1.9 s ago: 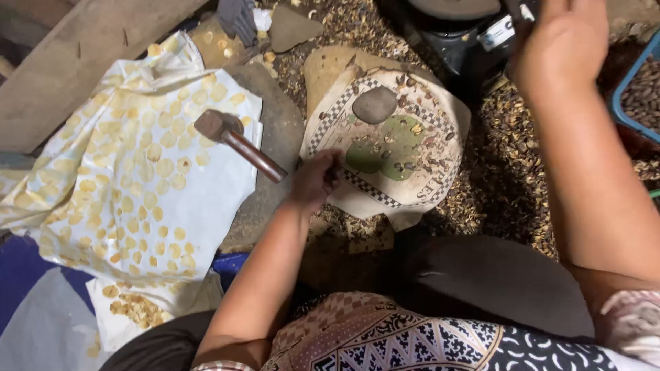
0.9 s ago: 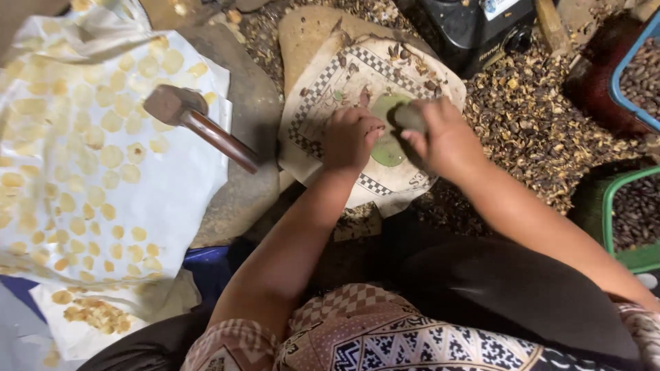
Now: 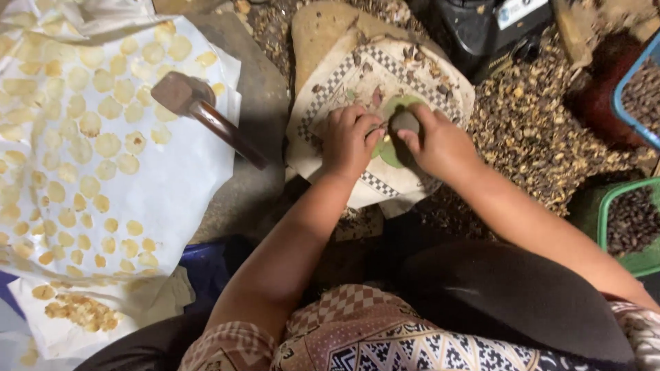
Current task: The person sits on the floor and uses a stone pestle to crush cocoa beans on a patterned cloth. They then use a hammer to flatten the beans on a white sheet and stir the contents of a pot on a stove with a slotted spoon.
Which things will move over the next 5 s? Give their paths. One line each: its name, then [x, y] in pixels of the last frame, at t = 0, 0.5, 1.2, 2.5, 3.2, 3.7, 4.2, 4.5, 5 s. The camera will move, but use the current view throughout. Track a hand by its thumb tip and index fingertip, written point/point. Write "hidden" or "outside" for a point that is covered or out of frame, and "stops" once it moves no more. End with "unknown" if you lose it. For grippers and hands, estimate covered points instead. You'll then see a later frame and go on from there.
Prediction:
round grey stone pestle: [404, 123] [410, 111] [384, 119] [378, 115] [361, 126] [404, 107] [421, 115] [432, 131] [432, 131]
left hand: [382, 133]/[379, 120] [371, 123]/[380, 114] [366, 131]/[364, 119] [357, 125]/[359, 115] [360, 127]/[356, 112] [368, 120]/[363, 113] [388, 115]/[385, 110] [360, 126]/[356, 119] [369, 128]/[368, 119]
right hand: [403, 133]/[409, 106] [406, 123]/[411, 99] [388, 133]/[388, 101] [385, 121]/[392, 97] [376, 130]/[376, 99] [409, 109]/[422, 81] [428, 121]/[439, 90] [385, 140]/[387, 138] [388, 126]/[384, 122]

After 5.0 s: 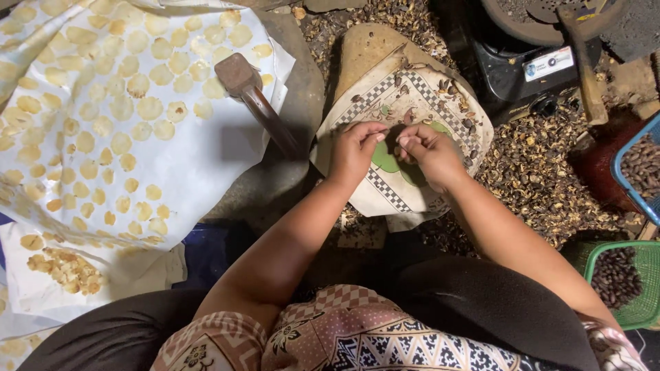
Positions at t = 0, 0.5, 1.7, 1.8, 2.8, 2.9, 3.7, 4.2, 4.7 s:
metal hammer with brown handle: [257, 102] [257, 102] [257, 102] [257, 102] [257, 102] [257, 102] [278, 76] [269, 41] [288, 89]
handful of pale shelled beans: [398, 152] [398, 152] [398, 152] [398, 152] [381, 180] [376, 181] hidden hidden hidden
left hand: [385, 138]/[386, 130] [390, 138]/[392, 133] [386, 131]/[389, 127] [395, 147]/[400, 142] [385, 153]/[394, 160] [390, 155]/[400, 157] [183, 110]/[189, 104] [279, 96]/[279, 89] [195, 106]/[183, 93]
right hand: [403, 140]/[400, 136] [400, 135]/[400, 159] outside [531, 35]/[498, 51] [406, 175]/[410, 163] [399, 167]/[401, 144] [273, 81]/[296, 67] [270, 56]/[291, 59] [285, 104]/[312, 88]

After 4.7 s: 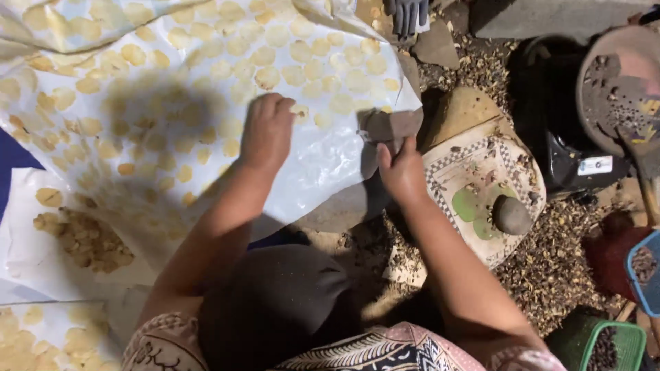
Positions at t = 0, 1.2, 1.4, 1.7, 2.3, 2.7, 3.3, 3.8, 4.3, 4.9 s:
metal hammer with brown handle: [394, 138] [376, 136] [396, 120] [374, 127] [357, 146] [363, 148] [389, 132] [377, 168] [433, 124] [379, 141]
left hand: [295, 116]/[294, 102] [284, 122]/[285, 118] [285, 124]/[282, 115] [319, 140]/[323, 131] [284, 133]/[282, 120] [278, 130]/[274, 121] [342, 158]/[346, 154] [318, 129]/[321, 122] [326, 121]/[300, 74] [324, 131]/[303, 85]
right hand: [380, 147]/[403, 141] [365, 150]/[387, 138] [377, 138]/[406, 117] [362, 142]/[382, 144] [350, 158]/[373, 153] [353, 158]/[373, 157] [373, 146]/[393, 145] [367, 176]/[389, 170] [420, 131]/[435, 119] [374, 144]/[397, 135]

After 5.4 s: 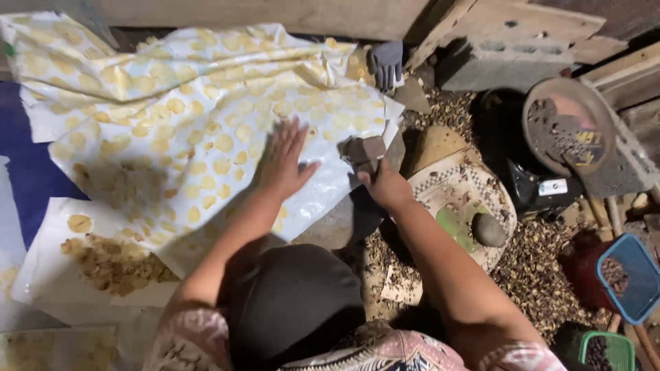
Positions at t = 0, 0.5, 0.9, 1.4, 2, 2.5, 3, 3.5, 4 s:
metal hammer with brown handle: [369, 159] [402, 149] stops
slotted spoon with wooden handle: [570, 165] [570, 165] [562, 165] [599, 159] [569, 166] [579, 165] [586, 156] [583, 168] [587, 175]
left hand: [320, 165]/[308, 127] [233, 215]/[233, 203] [422, 299]/[454, 234] [411, 257]/[429, 223] [391, 263]/[408, 231] [388, 262]/[404, 232] stops
right hand: [365, 173]/[383, 164] [611, 180]/[622, 181] [561, 189]/[558, 206] [570, 212]/[582, 195] [561, 195]/[552, 191] [571, 205]/[562, 198] [561, 209]/[564, 204] [558, 209]/[563, 207] [560, 214]/[566, 211]

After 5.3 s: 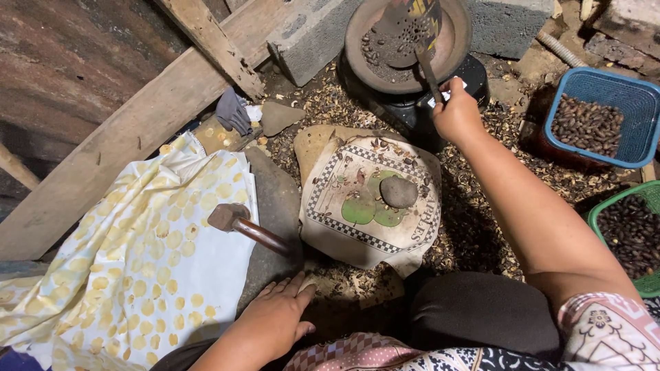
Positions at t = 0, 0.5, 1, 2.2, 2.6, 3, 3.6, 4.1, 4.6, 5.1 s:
round grey stone pestle: [398, 192] [398, 192] [398, 192] [398, 192] [398, 192] [398, 192] [398, 192] [398, 192] [398, 192] [374, 184]
slotted spoon with wooden handle: [422, 54] [426, 55] [412, 69] [413, 68] [413, 71] [413, 72] [412, 75] [401, 74] [373, 73] [373, 73]
left hand: [307, 327]/[309, 285] [307, 326]/[309, 286] [307, 326]/[309, 285] [307, 328]/[310, 287] [306, 331]/[313, 289] [311, 327]/[319, 289] [343, 194]/[350, 170] [335, 87]/[356, 90] [303, 172]/[310, 165] [324, 180]/[335, 178]
right hand: [444, 107]/[446, 91] [446, 109]/[450, 92] [446, 109]/[445, 101] [447, 117]/[439, 103] [446, 118]/[438, 109] [447, 120]/[439, 110] [452, 120]/[450, 105] [472, 139]/[463, 112] [406, 100]/[409, 94] [376, 187]/[381, 165]

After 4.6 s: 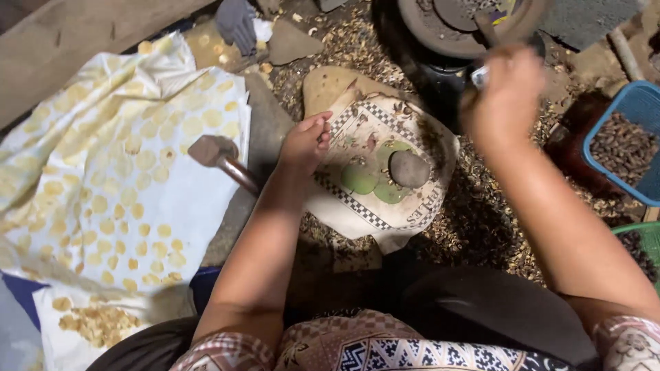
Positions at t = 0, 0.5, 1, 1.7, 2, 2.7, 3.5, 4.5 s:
round grey stone pestle: [408, 168] [399, 156] [400, 163] [380, 149] [396, 143] [372, 150] [367, 144] [356, 142]
left hand: [322, 121]/[331, 114] [340, 135]/[352, 137] [405, 58]/[411, 51] [365, 156]/[366, 145] [363, 157]/[365, 147] [359, 153]/[361, 143] [358, 156]/[356, 145] [350, 161]/[343, 146]
right hand: [478, 73]/[481, 67] [397, 160]/[410, 137] [400, 181]/[403, 141] [381, 160]/[383, 133] [392, 149]/[401, 130] [373, 159]/[371, 133] [367, 154]/[368, 127] [360, 154]/[360, 128]

